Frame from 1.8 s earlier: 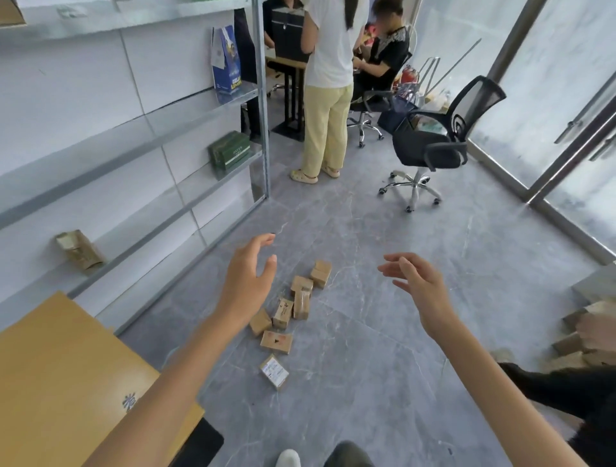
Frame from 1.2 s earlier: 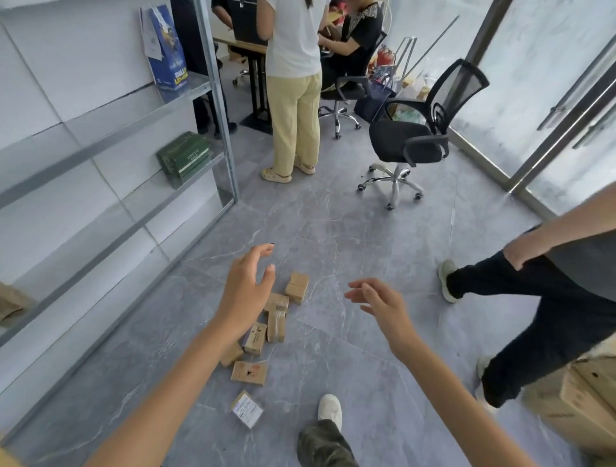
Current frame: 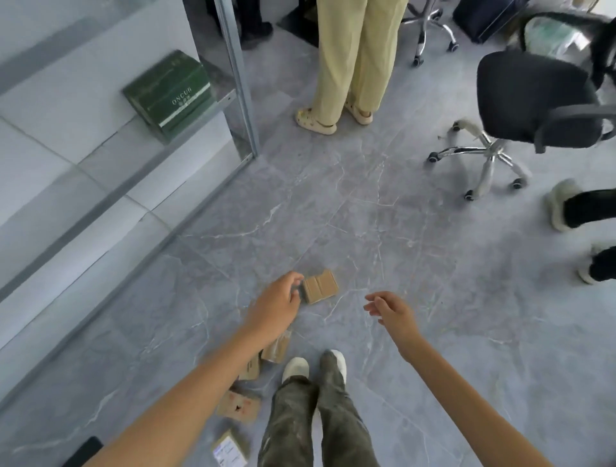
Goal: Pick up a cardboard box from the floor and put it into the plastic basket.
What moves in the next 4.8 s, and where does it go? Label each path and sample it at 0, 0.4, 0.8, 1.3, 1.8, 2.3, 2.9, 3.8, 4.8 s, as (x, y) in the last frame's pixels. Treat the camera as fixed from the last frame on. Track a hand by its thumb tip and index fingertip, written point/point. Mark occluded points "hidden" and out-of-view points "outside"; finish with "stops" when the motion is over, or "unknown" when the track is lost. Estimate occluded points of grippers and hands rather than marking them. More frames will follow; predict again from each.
creased cardboard box with large shipping label: (321, 286) (321, 286) (324, 288) (340, 185) outside outside (241, 375) hidden hidden
left hand: (296, 290)/(303, 277) (306, 296)/(301, 289) (312, 298)/(306, 288) (312, 186)/(305, 174) unknown
right hand: (379, 301)/(366, 302) (340, 287)/(340, 283) (341, 289)/(337, 283) (385, 189)/(377, 178) outside unknown

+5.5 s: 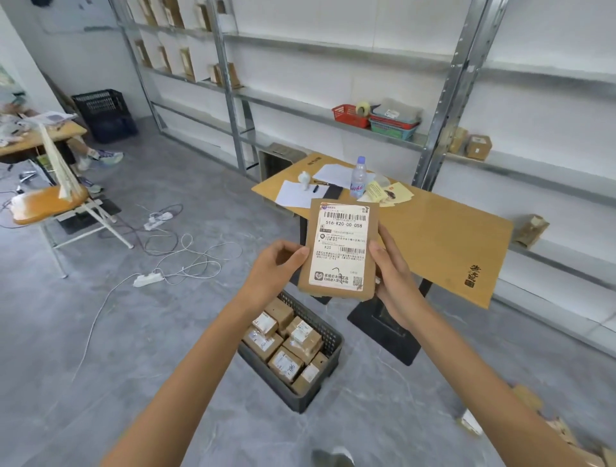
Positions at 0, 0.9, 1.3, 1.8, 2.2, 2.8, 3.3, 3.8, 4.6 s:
creased cardboard box with large shipping label: (340, 248) (270, 213) (259, 235) (259, 328) (265, 336) (256, 323) (261, 335) (256, 328) (251, 332)
left hand: (304, 247)/(306, 252) (256, 204)/(254, 203) (248, 229)/(246, 228) (243, 291)/(247, 292) (245, 303)/(250, 305) (245, 306)/(249, 308) (253, 329)/(259, 317) (246, 322)/(255, 313) (260, 298)/(267, 295)
right hand: (368, 243)/(377, 218) (295, 207)/(293, 209) (263, 239)/(283, 244) (266, 324)/(273, 328) (273, 330)/(282, 334) (266, 330)/(274, 334) (260, 340)/(273, 339) (255, 336)/(266, 334) (278, 306)/(283, 308)

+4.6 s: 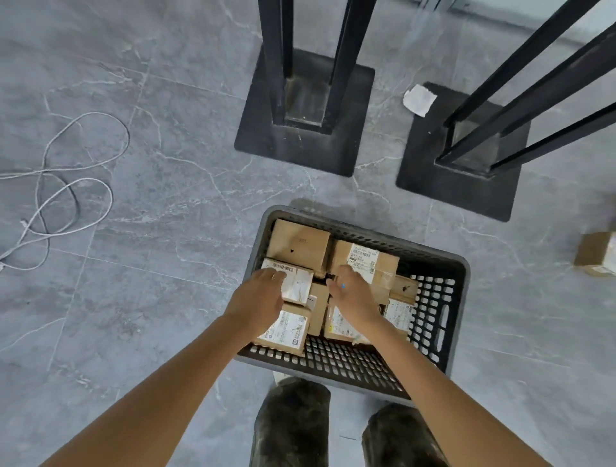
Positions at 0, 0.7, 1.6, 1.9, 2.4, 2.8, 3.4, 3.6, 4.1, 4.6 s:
small cardboard box with blue-tabbed white label: (597, 252) (597, 252) (597, 252) (597, 252) (597, 252) (597, 252) (597, 252) (596, 256) outside hidden

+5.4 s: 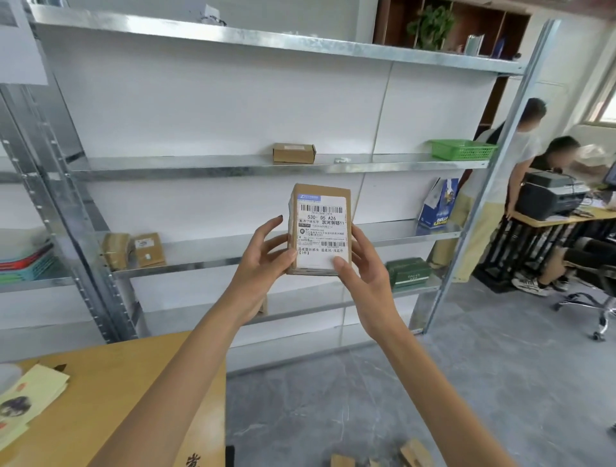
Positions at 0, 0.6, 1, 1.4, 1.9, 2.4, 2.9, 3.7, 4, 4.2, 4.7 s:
small cardboard box with blue-tabbed white label: (321, 230) (336, 324) outside hidden hidden hidden hidden outside outside outside outside
left hand: (296, 251)/(286, 219) (313, 372)/(300, 322) outside/(184, 422) unknown
right hand: (333, 258)/(347, 225) (373, 361)/(367, 314) outside/(314, 458) unknown

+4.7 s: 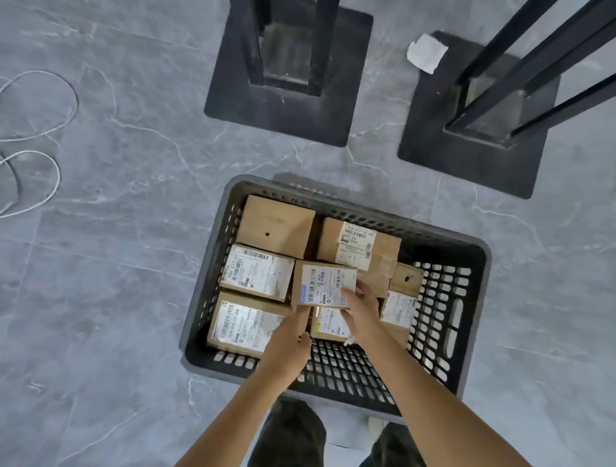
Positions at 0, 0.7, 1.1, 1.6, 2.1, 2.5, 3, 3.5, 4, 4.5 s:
small cardboard box with blue-tabbed white label: (325, 285) (353, 291) (356, 294) (397, 313) (397, 313) hidden hidden hidden hidden hidden
left hand: (306, 328)/(313, 299) (339, 339)/(336, 300) (337, 330)/(339, 304) (484, 279)/(482, 261) unknown
right hand: (339, 292)/(350, 281) (364, 308)/(374, 301) (372, 314)/(385, 299) (537, 249)/(528, 210) unknown

